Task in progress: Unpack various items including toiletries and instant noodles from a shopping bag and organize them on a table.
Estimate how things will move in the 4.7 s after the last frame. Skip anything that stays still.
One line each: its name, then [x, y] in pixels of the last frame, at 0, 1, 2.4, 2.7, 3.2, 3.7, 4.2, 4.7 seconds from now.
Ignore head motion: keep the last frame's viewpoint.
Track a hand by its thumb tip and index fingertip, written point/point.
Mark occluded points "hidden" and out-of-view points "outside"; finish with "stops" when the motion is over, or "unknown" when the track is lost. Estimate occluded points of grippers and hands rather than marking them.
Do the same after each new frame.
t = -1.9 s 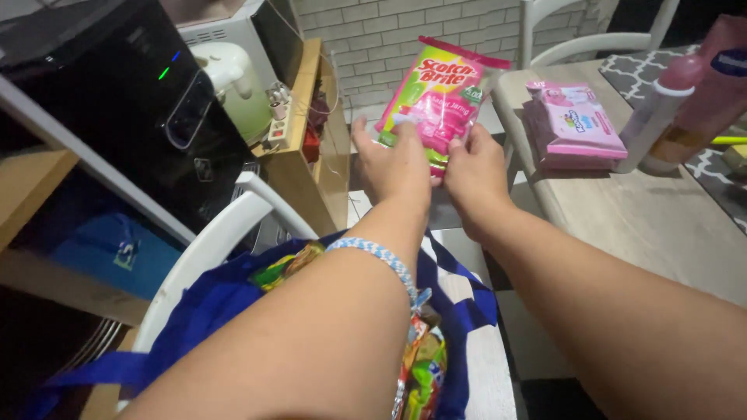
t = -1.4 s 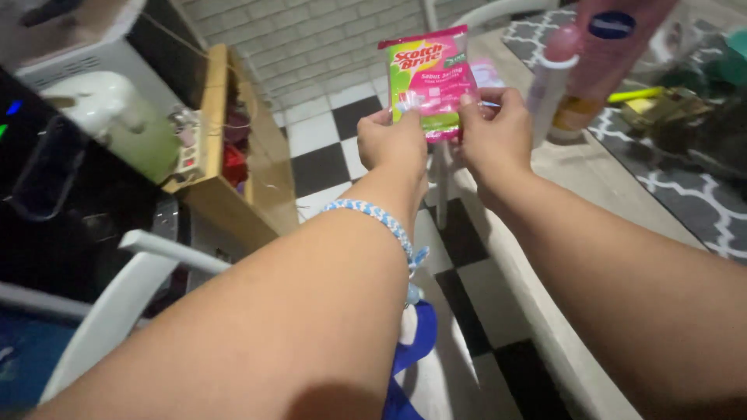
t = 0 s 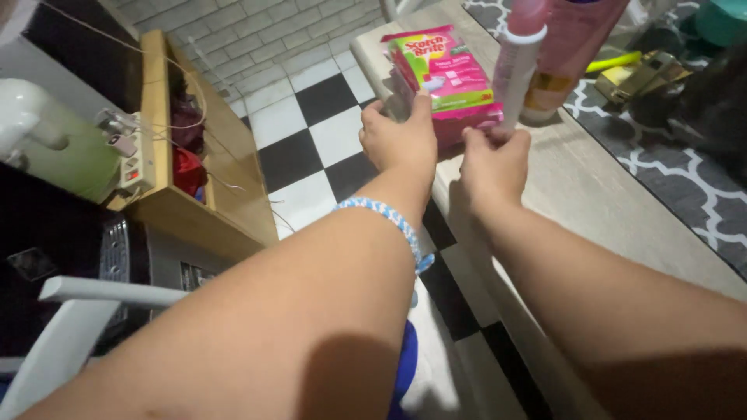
left hand: [428, 95]/[378, 104] [94, 343]/[71, 340] outside outside outside outside outside outside
right hand: [469, 128]/[492, 135] outside/[79, 393] outside outside outside outside outside outside

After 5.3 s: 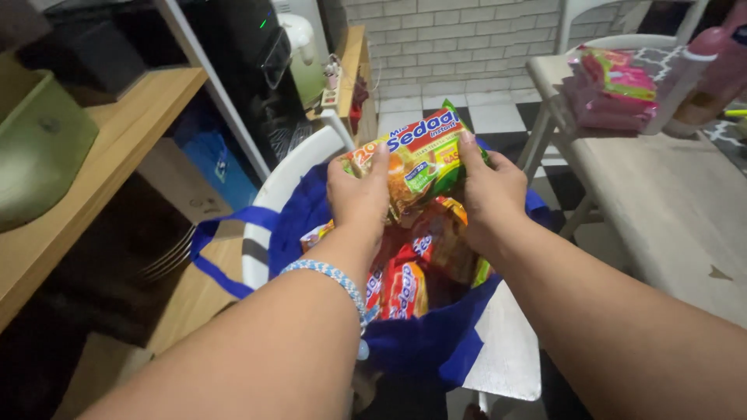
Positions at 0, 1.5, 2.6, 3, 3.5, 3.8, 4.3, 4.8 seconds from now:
green Sedaap soto noodle packet: [414, 157] [647, 146] [652, 147] [657, 158] stops
green Sedaap soto noodle packet: [381, 176] [381, 176] [381, 176] [381, 176] [381, 176] [401, 165] [395, 180] [371, 164]
left hand: [386, 147]/[355, 157] [637, 157]/[580, 133] [636, 160]/[591, 140] [584, 113]/[566, 106] [424, 121]/[416, 115] [381, 167]/[378, 150] [387, 198]/[376, 168] [364, 181]/[337, 178]
right hand: [466, 135]/[463, 148] [674, 152]/[693, 174] [681, 155]/[722, 177] [617, 116]/[637, 114] [455, 118]/[461, 113] [414, 170]/[423, 150] [403, 187]/[411, 169] [393, 173]/[422, 136]

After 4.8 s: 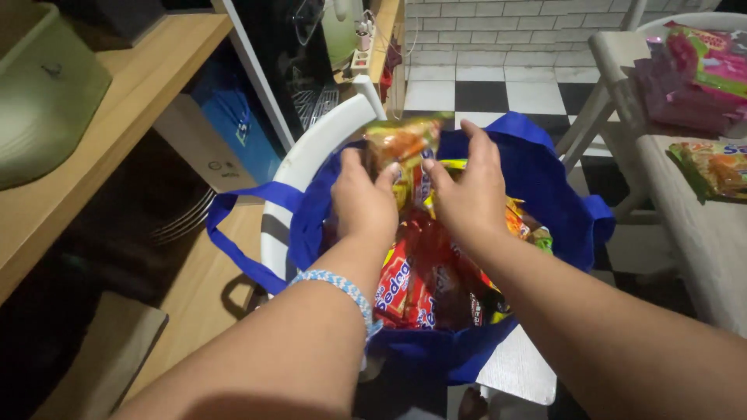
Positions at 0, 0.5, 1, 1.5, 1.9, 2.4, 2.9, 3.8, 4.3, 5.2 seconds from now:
green Sedaap soto noodle packet: [404, 149] [377, 163] [397, 160] [503, 90] [662, 77] outside outside outside stops
green Sedaap soto noodle packet: [458, 167] [458, 167] [458, 167] [458, 167] [458, 167] [458, 167] [458, 167] [458, 167] [460, 171] [436, 180]
left hand: [394, 169]/[363, 161] [365, 177]/[358, 185] [386, 178]/[387, 182] [467, 96]/[463, 104] [634, 70]/[625, 85] outside/[734, 139] [741, 152]/[713, 149] [597, 64]/[585, 63] [411, 139]/[409, 154] [404, 158]/[407, 180]
right hand: [429, 163]/[468, 122] [430, 184]/[458, 168] [436, 181]/[440, 169] [559, 109]/[552, 103] [728, 93]/[720, 102] outside outside [656, 71]/[673, 56] [458, 161]/[447, 162] [465, 184]/[460, 164]

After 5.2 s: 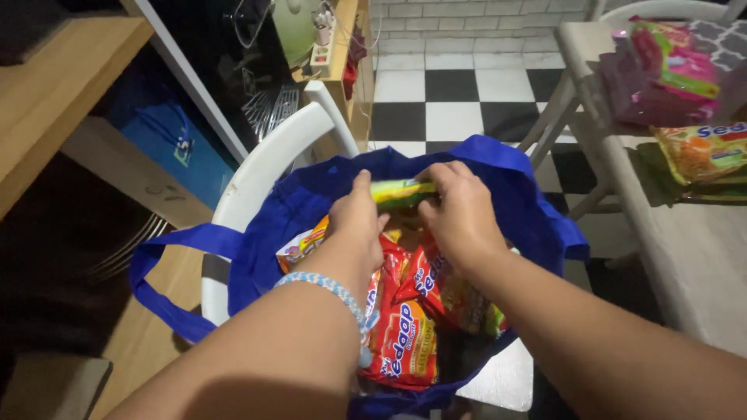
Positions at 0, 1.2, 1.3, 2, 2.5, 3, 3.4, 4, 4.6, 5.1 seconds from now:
green Sedaap soto noodle packet: [400, 194] [395, 162] [393, 181] [378, 185] [414, 204] [592, 79] [743, 110] [746, 132] outside outside
left hand: [363, 172]/[370, 193] [357, 182]/[360, 178] [338, 167]/[372, 179] [347, 177]/[347, 172] [382, 169]/[391, 170] [582, 75]/[526, 30] outside/[649, 63] [740, 139]/[671, 90] outside/[675, 98] [741, 126]/[657, 99]
right hand: [430, 202]/[423, 181] [415, 199]/[432, 163] [428, 214]/[423, 182] [443, 205]/[430, 198] [429, 182]/[448, 170] [626, 80]/[646, 92] outside outside outside outside

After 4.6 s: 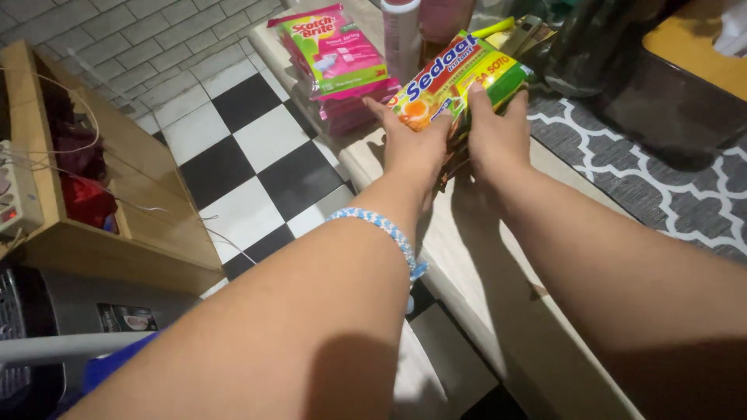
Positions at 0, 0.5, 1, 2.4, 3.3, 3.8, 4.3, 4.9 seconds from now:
red Sedaap spicy noodle packet: hidden hidden hidden outside outside outside [229, 293] [516, 195]
left hand: [451, 115]/[361, 102] [419, 115]/[346, 113] [175, 193]/[158, 178] outside outside outside [136, 318]/[113, 258] [483, 219]/[428, 192]
right hand: [475, 85]/[502, 77] [468, 116]/[495, 130] [243, 181]/[277, 175] outside/[239, 364] outside outside [274, 277]/[278, 243] [542, 189]/[562, 204]

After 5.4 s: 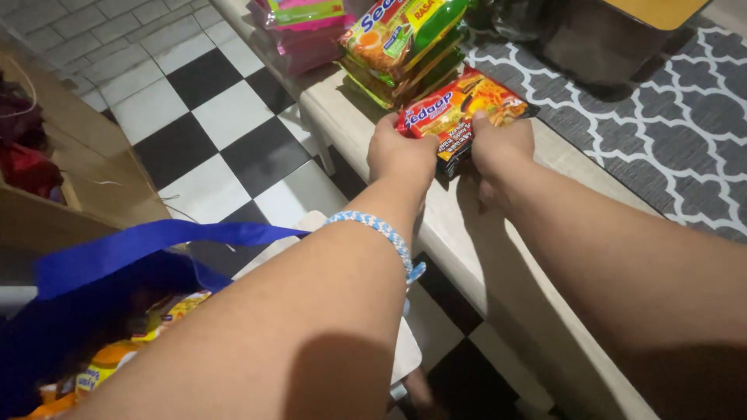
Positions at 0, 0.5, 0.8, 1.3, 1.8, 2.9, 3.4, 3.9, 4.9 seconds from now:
red Sedaap spicy noodle packet: outside outside outside outside outside outside hidden hidden [523, 77]
left hand: [438, 139]/[397, 117] [418, 138]/[400, 125] [306, 121]/[313, 116] [0, 404]/[24, 409] outside outside outside outside [484, 106]/[433, 92]
right hand: [478, 112]/[495, 122] [474, 130]/[526, 125] [378, 95]/[402, 77] outside outside/[164, 392] outside outside [109, 363]/[132, 291] [521, 92]/[548, 94]

